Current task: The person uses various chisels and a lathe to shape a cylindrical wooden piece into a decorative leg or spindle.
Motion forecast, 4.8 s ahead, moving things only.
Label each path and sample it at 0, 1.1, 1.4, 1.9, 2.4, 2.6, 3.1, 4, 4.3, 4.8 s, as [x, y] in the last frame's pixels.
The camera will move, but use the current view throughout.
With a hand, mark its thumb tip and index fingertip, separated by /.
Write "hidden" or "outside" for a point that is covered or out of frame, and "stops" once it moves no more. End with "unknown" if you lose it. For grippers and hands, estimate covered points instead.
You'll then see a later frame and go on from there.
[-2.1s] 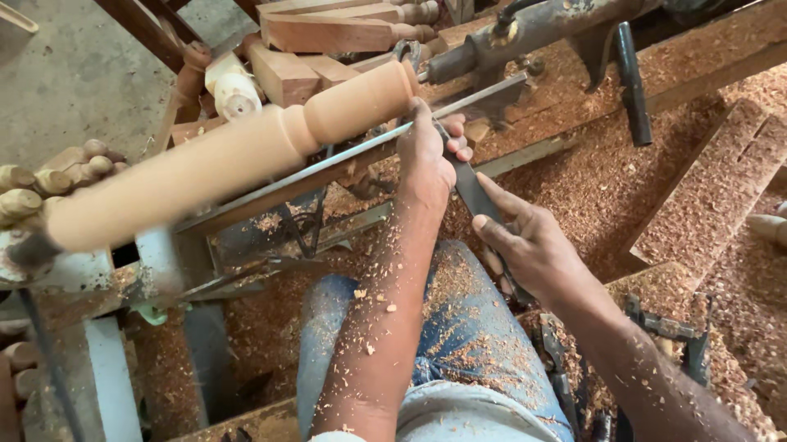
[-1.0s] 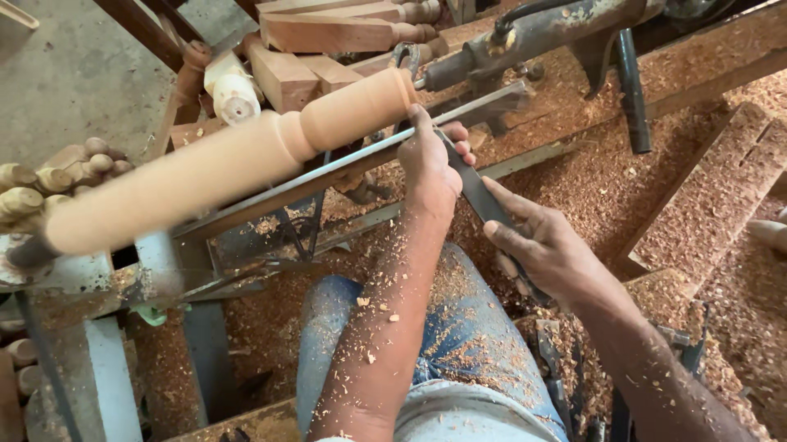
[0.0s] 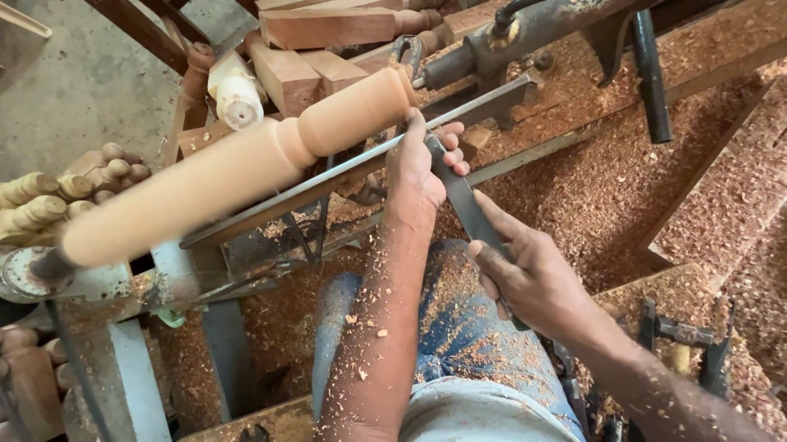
flat steel chisel: [473, 219] [460, 227] [462, 227] [464, 215] [459, 224] [442, 233] [453, 226] [436, 238] [409, 245] [447, 227]
left hand: [409, 106]/[456, 127] [398, 123]/[441, 136] [386, 117]/[426, 128] [387, 113]/[424, 129] [391, 112]/[429, 131] [405, 111]/[438, 137] [380, 121]/[410, 132] [393, 113]/[424, 135] [404, 114]/[429, 147] [379, 124]/[415, 136]
right hand: [468, 247]/[477, 194] [461, 265]/[467, 212] [451, 262]/[456, 207] [458, 253]/[463, 199] [447, 265]/[455, 211] [426, 275]/[443, 221] [440, 260]/[451, 208] [412, 287]/[422, 220] [380, 298]/[403, 224] [430, 268]/[435, 211]

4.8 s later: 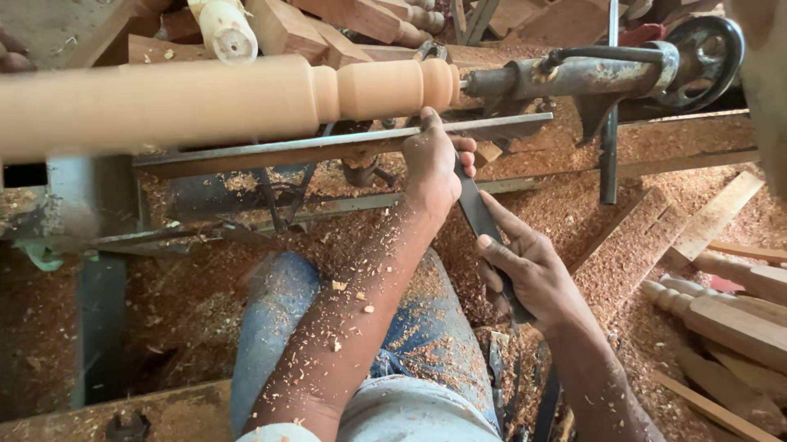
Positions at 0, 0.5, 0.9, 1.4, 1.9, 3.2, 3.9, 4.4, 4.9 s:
flat steel chisel: [477, 215] [461, 220] [488, 211] [458, 223] [464, 229] [479, 222] [464, 223] [444, 228] [448, 232]
left hand: [425, 108]/[454, 130] [424, 106]/[455, 140] [441, 104]/[480, 134] [435, 110]/[468, 140] [419, 113]/[457, 142] [423, 118]/[461, 145] [431, 117]/[463, 147] [428, 112]/[455, 138] [429, 111]/[458, 141]
right hand: [481, 241]/[481, 195] [463, 248]/[471, 203] [510, 235]/[511, 193] [492, 249]/[493, 202] [494, 245]/[491, 199] [510, 240]/[502, 202] [493, 251]/[490, 205] [463, 249]/[470, 203] [464, 255]/[475, 208]

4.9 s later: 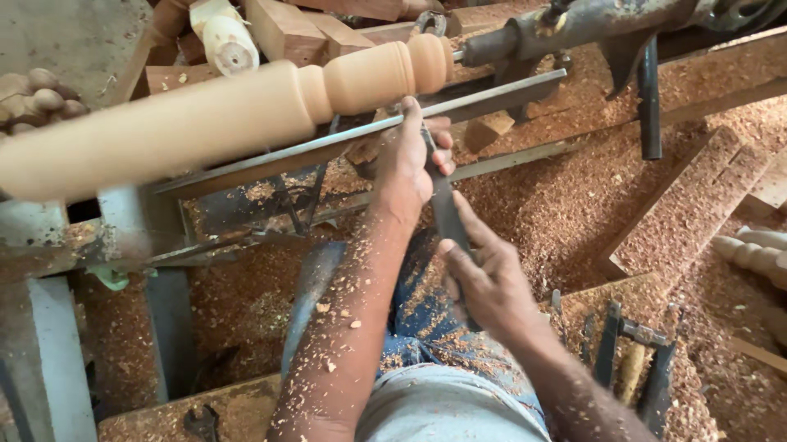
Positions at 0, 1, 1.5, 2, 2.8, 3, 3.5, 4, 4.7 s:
flat steel chisel: [449, 219] [445, 161] [443, 143] [443, 143] hidden hidden hidden hidden hidden
long round steel gouge: [658, 387] [658, 387] [702, 441] [634, 406] [372, 425] outside [393, 416] [344, 421] [362, 399]
left hand: [405, 97]/[445, 122] [365, 332]/[368, 320] [404, 330]/[408, 322] [478, 245]/[488, 246] [366, 84]/[391, 106] [376, 82]/[394, 110] [373, 82]/[399, 96] [368, 77]/[389, 107] [372, 70]/[397, 92]
right hand: [444, 246]/[457, 194] [468, 218]/[472, 201] [656, 409]/[679, 412] [635, 361]/[637, 341] [468, 339]/[472, 288] [448, 344]/[456, 296] [482, 331]/[483, 283] [454, 342]/[460, 289] [486, 329]/[491, 282]

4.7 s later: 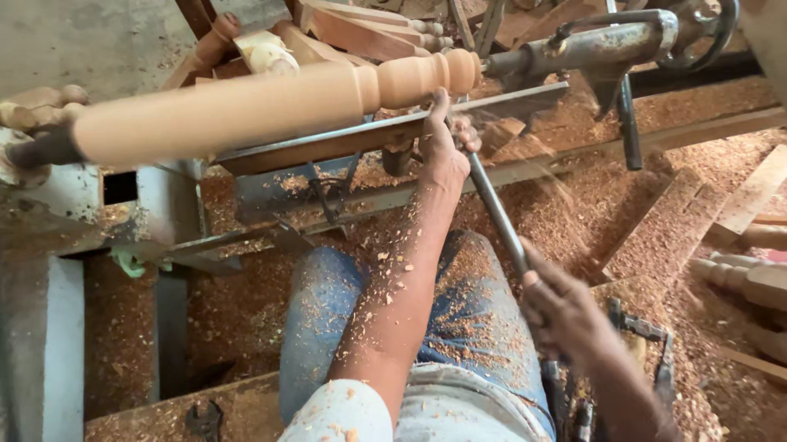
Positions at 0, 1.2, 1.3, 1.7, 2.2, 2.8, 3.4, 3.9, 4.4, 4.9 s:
long round steel gouge: [502, 223] [465, 248] [465, 247] [465, 233] [502, 213] [484, 227] [456, 240] [488, 222] [507, 232] [518, 227]
left hand: [432, 92]/[445, 111] [452, 93]/[457, 121] [455, 94]/[459, 122] [451, 94]/[456, 124] [438, 92]/[452, 114] [440, 92]/[444, 124] [442, 99]/[453, 115] [422, 102]/[436, 126] [447, 98]/[472, 128] [448, 104]/[473, 132]
right hand: [529, 277]/[525, 249] [475, 299]/[482, 265] [476, 298]/[483, 265] [488, 290]/[493, 255] [555, 259]/[538, 228] [507, 295]/[507, 255] [472, 299]/[478, 264] [530, 271]/[516, 247] [515, 291]/[510, 257] [524, 281]/[517, 251]

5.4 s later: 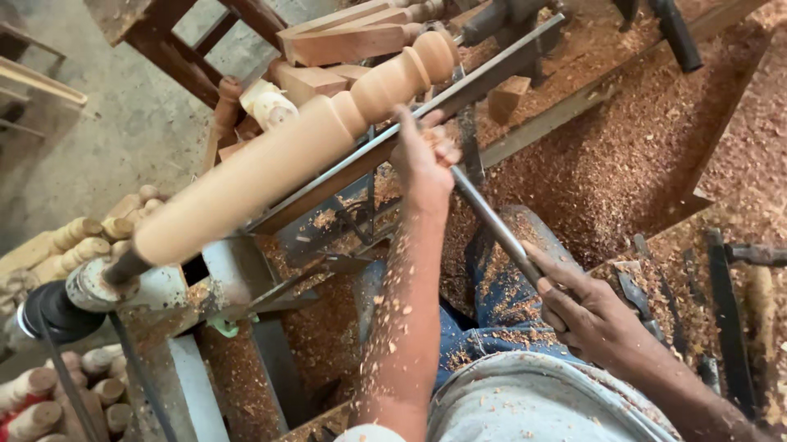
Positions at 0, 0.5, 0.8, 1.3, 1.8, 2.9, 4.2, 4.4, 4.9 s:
long round steel gouge: [502, 233] [500, 245] [509, 240] [510, 234] [517, 240] [504, 226] [749, 337] [750, 339] [728, 343]
left hand: [397, 104]/[440, 114] [400, 106]/[444, 118] [410, 99]/[454, 112] [410, 94]/[444, 107] [418, 90]/[455, 108] [383, 108]/[411, 104] unknown
right hand: [536, 288]/[522, 249] [537, 288]/[527, 255] [548, 290]/[537, 254] [550, 288]/[536, 249] [553, 291]/[541, 248] [504, 312]/[500, 258] [773, 395]/[776, 407] [773, 402]/[780, 428] [709, 358]/[713, 364]

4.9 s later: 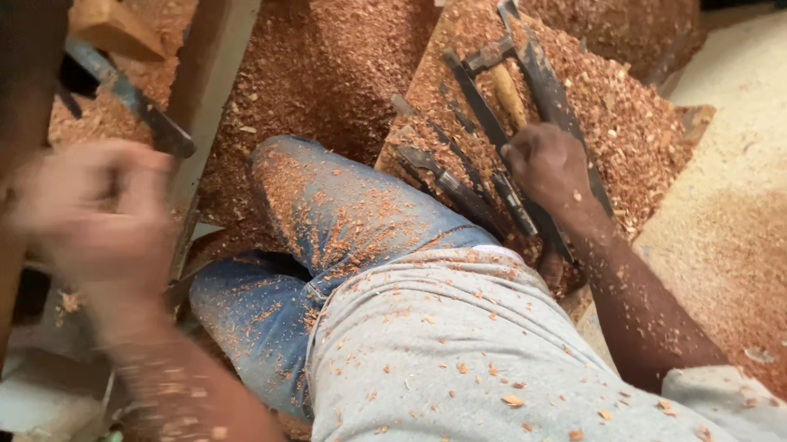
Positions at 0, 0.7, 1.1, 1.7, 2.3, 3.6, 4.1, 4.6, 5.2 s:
wide chisel with dark wooden handle: [453, 185] [453, 185] [453, 185] [453, 185] [414, 136] outside outside outside outside
left hand: [155, 183]/[145, 192] [191, 305]/[178, 303] [248, 309]/[238, 307] [247, 277]/[232, 272] [226, 321]/[213, 317] outside outside outside outside/[5, 115]
right hand: [509, 148]/[516, 151] [460, 67]/[470, 61] [580, 61]/[596, 47] [604, 156]/[617, 155] [430, 152]/[441, 126] outside outside outside outside

